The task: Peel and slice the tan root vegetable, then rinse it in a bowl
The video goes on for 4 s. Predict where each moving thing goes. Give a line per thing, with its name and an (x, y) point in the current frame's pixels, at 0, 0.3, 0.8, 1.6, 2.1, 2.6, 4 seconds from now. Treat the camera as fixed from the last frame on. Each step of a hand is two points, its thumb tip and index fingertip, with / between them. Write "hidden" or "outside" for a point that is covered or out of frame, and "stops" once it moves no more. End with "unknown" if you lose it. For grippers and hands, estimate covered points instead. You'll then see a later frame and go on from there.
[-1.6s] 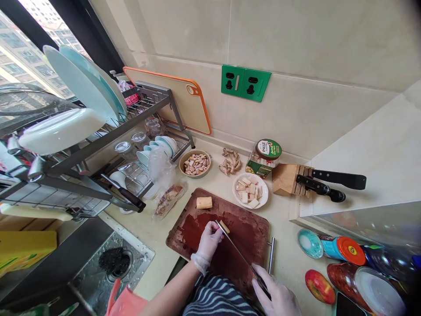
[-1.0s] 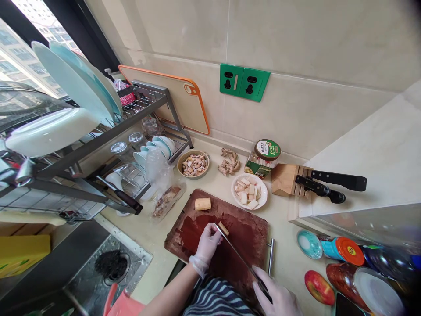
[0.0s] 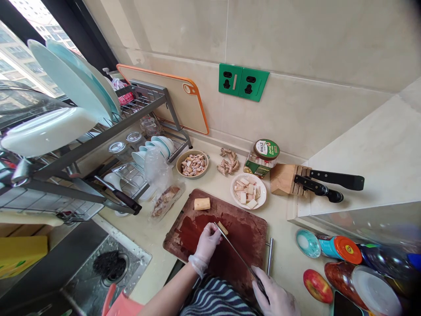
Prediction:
steel cleaver with black handle: (241, 257) (242, 257) (241, 253) (242, 255) (241, 256) (239, 250) (275, 208)
small tan root vegetable chunk: (221, 228) (221, 228) (222, 228) (220, 230) (221, 232) (221, 230) (255, 194)
left hand: (223, 229)/(217, 232) (223, 228)/(217, 232) (223, 226)/(215, 231) (221, 229)/(215, 233) (222, 229)/(216, 234) (222, 229)/(216, 233) (258, 199)/(260, 200)
right hand: (257, 282)/(251, 267) (256, 278)/(251, 268) (253, 270)/(249, 266) (256, 278)/(251, 271) (256, 276)/(251, 270) (254, 269)/(249, 267) (289, 224)/(281, 212)

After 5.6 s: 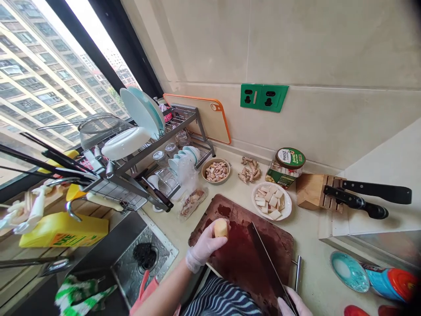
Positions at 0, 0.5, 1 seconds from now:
tan cylindrical root vegetable piece: (221, 229) (225, 238) (223, 239)
left hand: (226, 237)/(227, 222) (224, 238)/(232, 237) (219, 227)/(227, 222)

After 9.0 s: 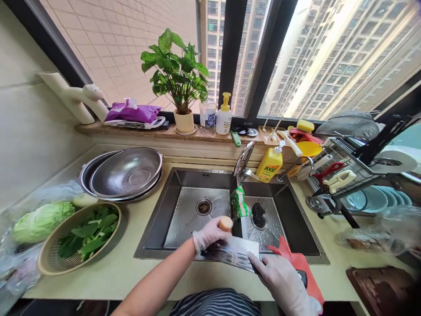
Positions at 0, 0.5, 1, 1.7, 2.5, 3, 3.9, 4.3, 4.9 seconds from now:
steel cleaver with black handle: (237, 255) (280, 289) outside outside outside outside outside outside outside
tan cylindrical root vegetable piece: (225, 224) (238, 220) (282, 230) outside outside outside outside outside outside
left hand: (230, 236)/(227, 227) (250, 235)/(243, 226) (302, 249)/(285, 234) outside outside outside outside outside outside
right hand: (268, 264)/(252, 255) outside/(301, 313) outside outside outside outside outside outside outside

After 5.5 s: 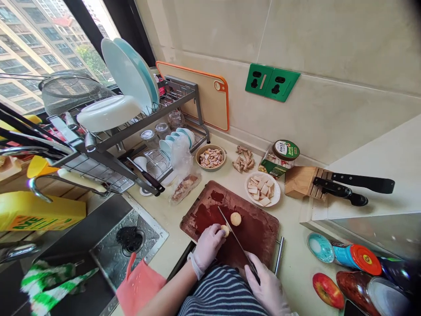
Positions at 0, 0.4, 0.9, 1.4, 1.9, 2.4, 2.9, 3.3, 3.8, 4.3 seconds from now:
steel cleaver with black handle: (238, 242) (236, 243) (240, 237) (243, 239) (243, 242) (243, 240) (241, 237) (246, 237) (243, 242) (239, 236)
left hand: (223, 237)/(226, 235) (224, 236)/(226, 236) (221, 238)/(231, 232) (232, 240)/(228, 227) (231, 236)/(227, 228) (231, 235)/(227, 227) (228, 238)/(234, 230) (231, 240)/(230, 228) (229, 241)/(225, 234) (228, 239)/(225, 235)
right hand: (248, 267)/(243, 252) (248, 267)/(243, 253) (249, 259)/(244, 254) (252, 264)/(247, 255) (256, 266)/(251, 257) (258, 262)/(252, 257) (252, 258)/(247, 253) (255, 259)/(251, 254) (251, 265)/(246, 259) (250, 259)/(246, 259)

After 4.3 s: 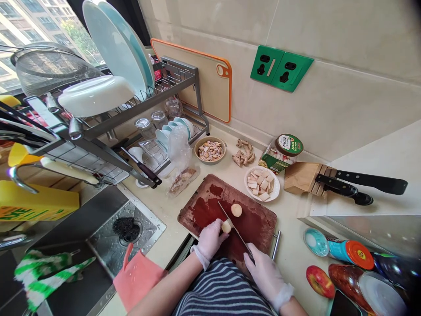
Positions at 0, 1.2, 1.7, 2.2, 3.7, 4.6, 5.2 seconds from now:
steel cleaver with black handle: (237, 231) (272, 200) (270, 199) (269, 208) (239, 238) (235, 235) (237, 233)
left hand: (226, 234)/(223, 230) (267, 198)/(274, 190) (265, 182)/(269, 183) (256, 173)/(259, 172) (224, 229)/(220, 224) stops
right hand: (247, 253)/(243, 253) (289, 213)/(282, 202) (287, 211)/(283, 200) (294, 229)/(288, 217) (252, 263)/(246, 249) (250, 259)/(244, 250) (248, 255)/(242, 248)

